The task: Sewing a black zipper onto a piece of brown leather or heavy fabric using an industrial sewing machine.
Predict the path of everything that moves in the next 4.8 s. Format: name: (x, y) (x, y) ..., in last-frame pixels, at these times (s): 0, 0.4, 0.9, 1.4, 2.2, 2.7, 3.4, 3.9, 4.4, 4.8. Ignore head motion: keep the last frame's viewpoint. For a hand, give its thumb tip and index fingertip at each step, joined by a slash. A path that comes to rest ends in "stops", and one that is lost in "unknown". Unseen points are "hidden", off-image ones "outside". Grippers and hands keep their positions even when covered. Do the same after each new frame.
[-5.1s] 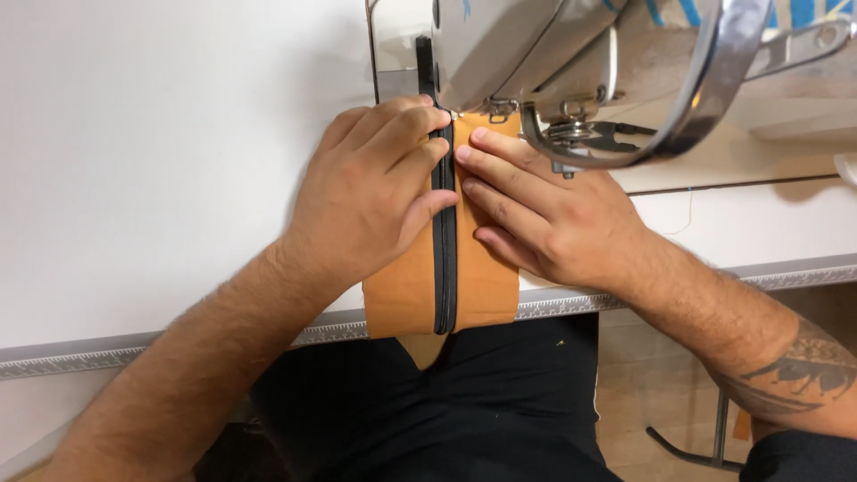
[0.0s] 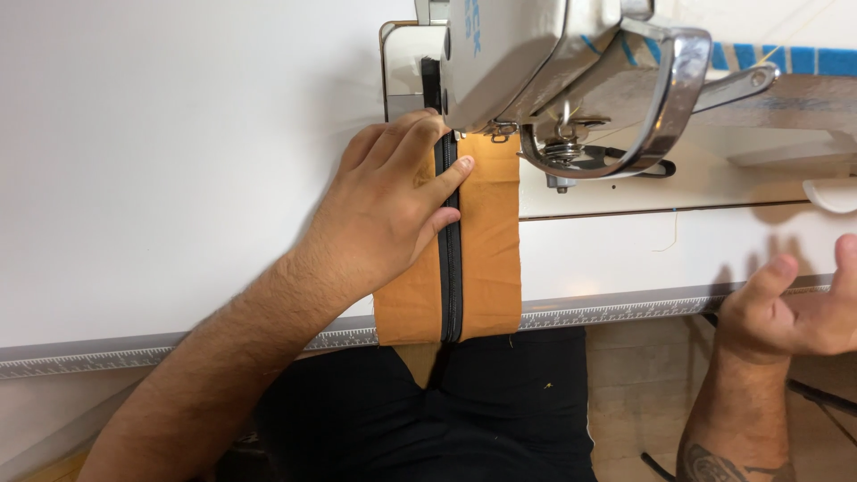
brown fabric strip with black zipper: (450, 238) (454, 246) (454, 244) (456, 236) (457, 223) (457, 223) (457, 223) (457, 230) (454, 221) (455, 219)
left hand: (452, 219)/(463, 162) (455, 232)/(446, 173) (455, 232)/(442, 173) (452, 209)/(440, 147) (352, 169)/(406, 138) (346, 168)/(401, 136) (360, 161)/(405, 133) (468, 283)/(461, 254) (461, 295)/(455, 257) (461, 295)/(455, 255)

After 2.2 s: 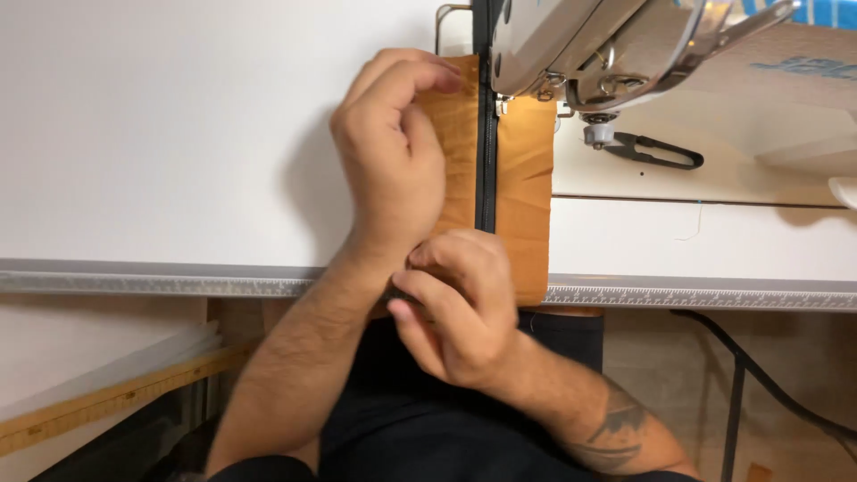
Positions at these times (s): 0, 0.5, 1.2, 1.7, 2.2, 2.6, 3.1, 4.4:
brown fabric strip with black zipper: (486, 187) (486, 187) (486, 187) (484, 199) (482, 191) (483, 190) (480, 182) (480, 168)
left hand: (402, 116)/(453, 88) (398, 113)/(450, 84) (408, 113)/(450, 88) (492, 245)/(488, 216) (484, 258)/(482, 221) (483, 258)/(482, 219) (478, 251)/(480, 209) (475, 234)/(473, 188)
right hand: (403, 312)/(409, 286) (352, 392)/(358, 360) (380, 354)/(397, 314) (507, 264)/(505, 246) (505, 269)/(501, 239) (507, 268)/(504, 238) (506, 262)/(504, 225) (501, 260)/(497, 220)

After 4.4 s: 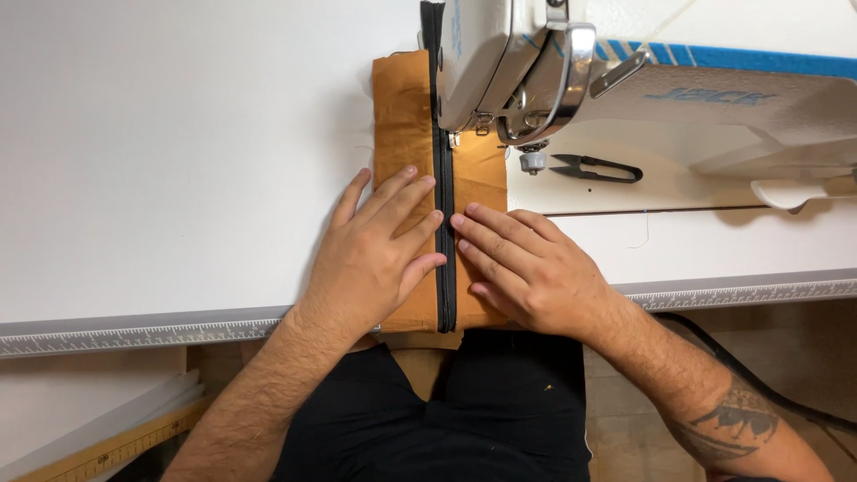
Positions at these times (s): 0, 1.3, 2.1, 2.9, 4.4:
brown fabric strip with black zipper: (445, 195) (445, 179) stops
left hand: (444, 257)/(438, 214) (443, 212)/(437, 169) (448, 267)/(436, 202) (445, 261)/(435, 197) (441, 271)/(433, 200)
right hand: (470, 280)/(462, 243) (466, 247)/(461, 197) (461, 284)/(460, 227) (464, 273)/(457, 220) (473, 277)/(475, 234)

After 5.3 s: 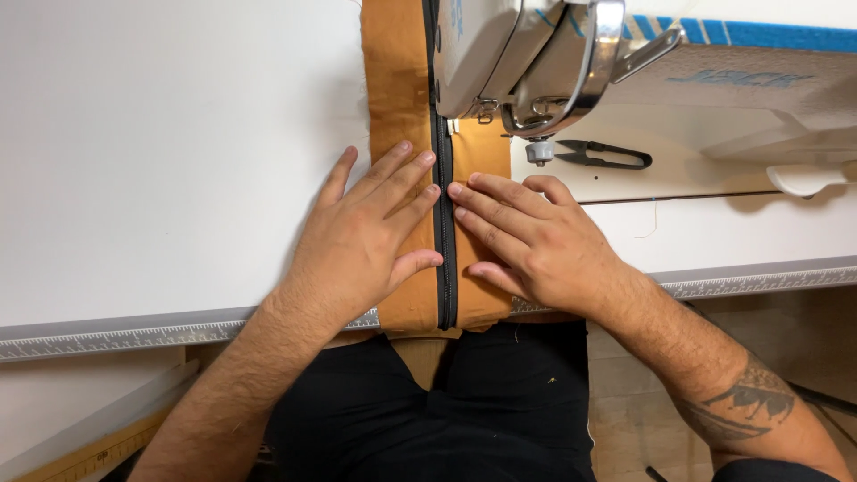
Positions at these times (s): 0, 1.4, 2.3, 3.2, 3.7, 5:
left hand: (442, 257)/(435, 184) (448, 277)/(437, 205) (441, 244)/(429, 159) (443, 280)/(433, 202) (442, 282)/(433, 202) (440, 257)/(430, 171)
right hand: (460, 265)/(457, 208) (460, 286)/(461, 221) (458, 252)/(458, 183) (457, 280)/(462, 214) (457, 271)/(459, 207) (468, 248)/(477, 185)

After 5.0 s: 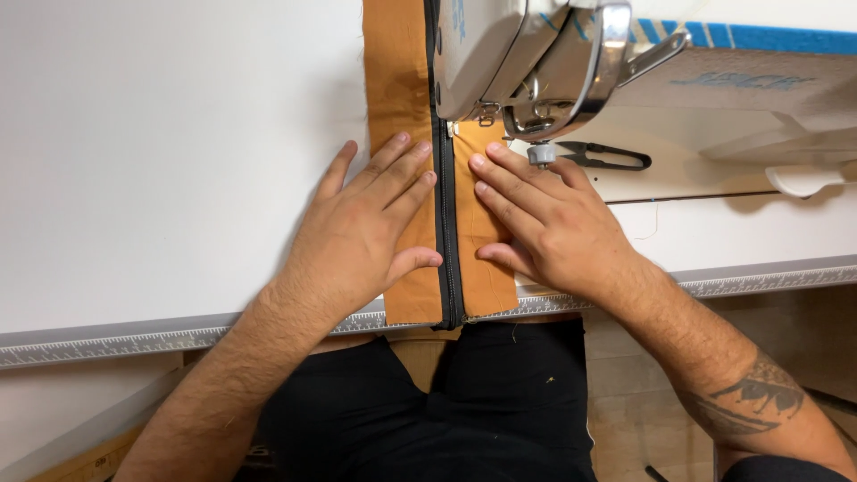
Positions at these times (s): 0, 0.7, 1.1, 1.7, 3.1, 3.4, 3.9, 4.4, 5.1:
brown fabric strip with black zipper: (445, 153) (443, 145) (443, 136) (443, 138) (441, 124) (441, 122) (442, 123) (438, 114) (430, 99)
left hand: (442, 257)/(432, 171) (440, 250)/(430, 164) (434, 232)/(430, 144) (443, 262)/(433, 180) (445, 240)/(434, 167) (438, 249)/(433, 175) (437, 223)/(430, 181) (434, 201)/(424, 162) (432, 170)/(420, 130)
right hand: (471, 249)/(479, 186) (457, 255)/(464, 189) (461, 236)/(465, 168) (456, 278)/(460, 214) (473, 245)/(477, 214) (469, 256)/(468, 232) (465, 261)/(457, 224) (463, 250)/(457, 202) (462, 232)/(464, 178)

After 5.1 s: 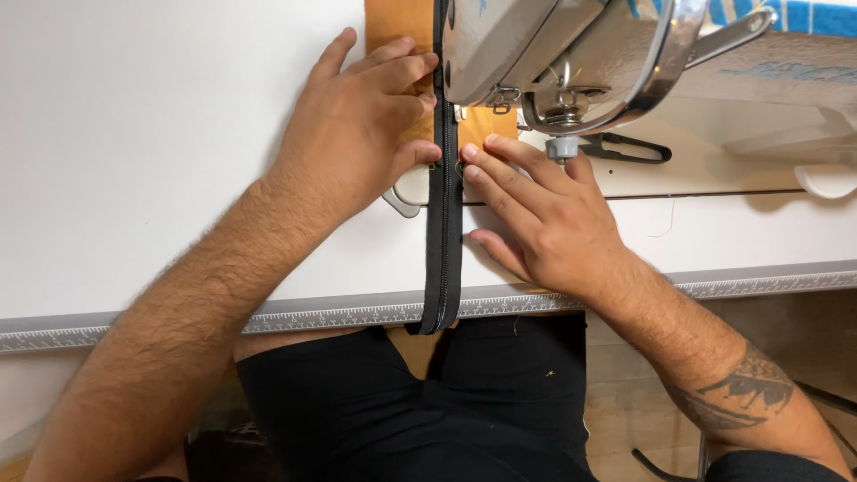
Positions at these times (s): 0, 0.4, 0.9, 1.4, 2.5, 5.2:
brown fabric strip with black zipper: (437, 80) (437, 76) (438, 54) (438, 49) (458, 1) outside
left hand: (435, 157)/(424, 113) (433, 161)/(429, 104) (433, 134)/(421, 89) (434, 124)/(425, 77) (454, 91)/(441, 34) (297, 271)/(192, 177)
right hand: (466, 227)/(471, 169) (472, 222)/(479, 170) (478, 210)/(483, 146) (738, 219)/(777, 183) (809, 221)/(797, 199) unknown

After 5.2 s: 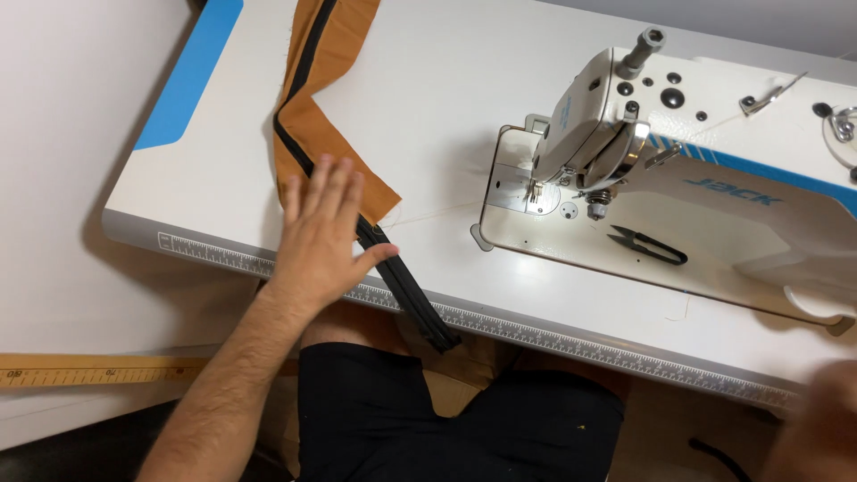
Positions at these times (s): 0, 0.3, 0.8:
brown fabric strip with black zipper: (297, 104) (332, 107) (408, 151)
black thread snips: (648, 246) (632, 241) (633, 291)
left hand: (401, 254)/(361, 182) (378, 246)/(384, 258) (495, 312)/(490, 315)

